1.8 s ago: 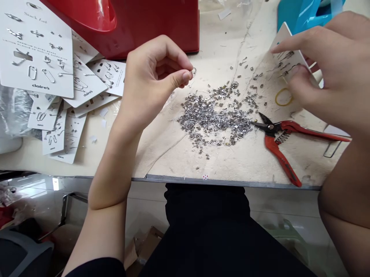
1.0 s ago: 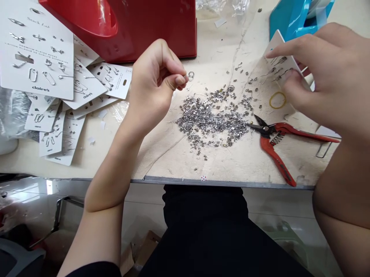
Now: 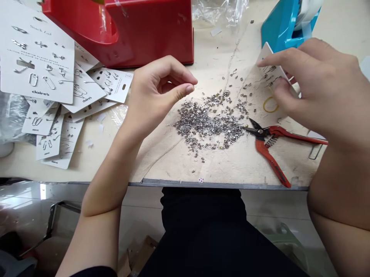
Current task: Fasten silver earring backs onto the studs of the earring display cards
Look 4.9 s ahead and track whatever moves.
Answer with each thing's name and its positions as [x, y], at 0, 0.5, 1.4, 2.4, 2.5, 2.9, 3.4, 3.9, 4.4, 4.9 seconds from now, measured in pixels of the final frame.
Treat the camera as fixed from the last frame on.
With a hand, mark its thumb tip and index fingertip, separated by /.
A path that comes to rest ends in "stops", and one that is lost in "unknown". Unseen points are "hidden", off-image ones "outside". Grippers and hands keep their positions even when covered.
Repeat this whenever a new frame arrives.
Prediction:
white earring display card: [273, 69] [273, 68] [272, 70] [253, 85] [254, 95] stops
small silver hoop earring: hidden hidden hidden [218, 112] [223, 119] [225, 124] [229, 120] [226, 123] [228, 122] [231, 127]
left hand: [196, 90]/[196, 83] [199, 89]/[179, 88] [201, 82]/[181, 93] [229, 120]/[209, 106] [231, 126]/[215, 114] [229, 126]/[224, 124] [235, 126]/[222, 123] [233, 125]/[220, 119] [230, 129]/[229, 123] [231, 134]/[227, 135]
right hand: [281, 83]/[260, 63] [279, 84]/[258, 63] [278, 85]/[256, 68] [242, 101]/[235, 87] [236, 111]/[229, 101] [229, 123]/[230, 126] [232, 123]/[230, 123] [229, 127]/[227, 125] [230, 122]/[233, 123] [231, 128]/[232, 130]

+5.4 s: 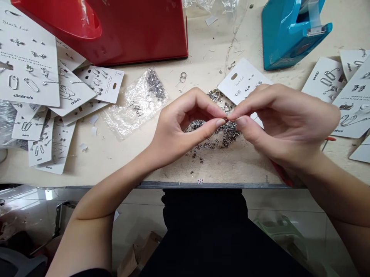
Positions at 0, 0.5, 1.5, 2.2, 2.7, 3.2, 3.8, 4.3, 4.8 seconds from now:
small silver hoop earring: [227, 119] [228, 123] [225, 123] [221, 120] [221, 124] [223, 119] [226, 123] hidden hidden
left hand: [231, 124]/[223, 118] [232, 128]/[225, 123] [229, 126]/[225, 123] [227, 125]/[215, 119] [228, 131]/[213, 126] [232, 128]/[219, 120] [229, 130]/[220, 125] [210, 136]/[213, 146] [227, 142]/[210, 145]
right hand: [231, 123]/[233, 124] [226, 132]/[234, 126] [222, 131]/[230, 125] [220, 127]/[221, 125] [216, 131]/[224, 132] [224, 129]/[226, 123] [222, 129]/[226, 128] [217, 157]/[230, 143] [219, 148]/[230, 147]

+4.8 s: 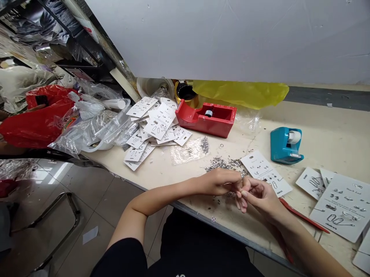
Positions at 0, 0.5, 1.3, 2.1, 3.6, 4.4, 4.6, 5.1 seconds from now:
white Stack Lab earring card: [160, 121] [160, 121] [171, 124] [238, 148] [268, 155] [263, 155] [265, 154] [259, 157]
left hand: [243, 193]/[231, 190] [188, 140]/[187, 135] [160, 120]/[157, 124] [235, 132]/[219, 132] [261, 185]/[248, 168] [254, 168]/[250, 164] [253, 167]/[248, 163] [250, 164]/[250, 156]
right hand: [238, 192]/[244, 197] [275, 162]/[275, 171] [265, 166]/[267, 171] [263, 166]/[255, 162] [256, 176]/[257, 166] [253, 177]/[254, 166] [254, 177]/[255, 165] [251, 179]/[250, 169]

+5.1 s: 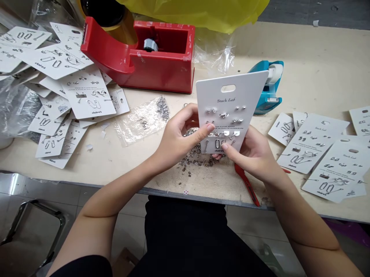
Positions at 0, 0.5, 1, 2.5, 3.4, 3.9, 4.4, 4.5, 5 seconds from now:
white Stack Lab earring card: [228, 113] [219, 120] [216, 121] [237, 156] [231, 149] [233, 145] [231, 147] [231, 148] [231, 152]
left hand: [215, 126]/[215, 114] [217, 132]/[216, 112] [217, 130]/[218, 121] [233, 153]/[233, 145] [233, 164]/[225, 159] [228, 166]/[220, 164] [210, 158]/[214, 173] [210, 155]/[215, 172] [210, 157]/[225, 170]
right hand: [219, 145]/[216, 132] [217, 149]/[211, 136] [220, 148]/[214, 142] [241, 161]/[231, 163] unknown

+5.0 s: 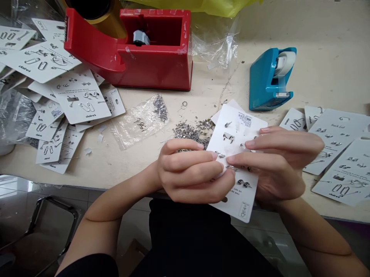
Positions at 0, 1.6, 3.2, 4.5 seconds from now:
white Stack Lab earring card: [235, 160] [236, 172] [233, 172] [239, 138]
left hand: [210, 165]/[227, 179] [215, 172]/[229, 185] [217, 170]/[228, 185] unknown
right hand: [232, 164]/[229, 160] [246, 169]/[231, 163] [230, 180]/[224, 166] [251, 134]/[246, 109]

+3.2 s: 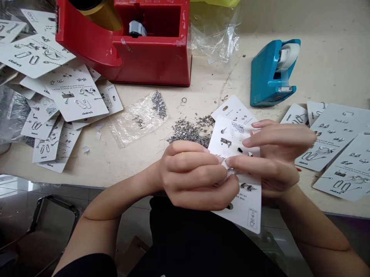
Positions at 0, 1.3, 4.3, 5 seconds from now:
white Stack Lab earring card: [235, 169] [241, 134] [251, 119] [250, 120]
right hand: [232, 177]/[225, 163] [253, 129]/[249, 104] [266, 121]/[268, 101] [262, 116]/[265, 103]

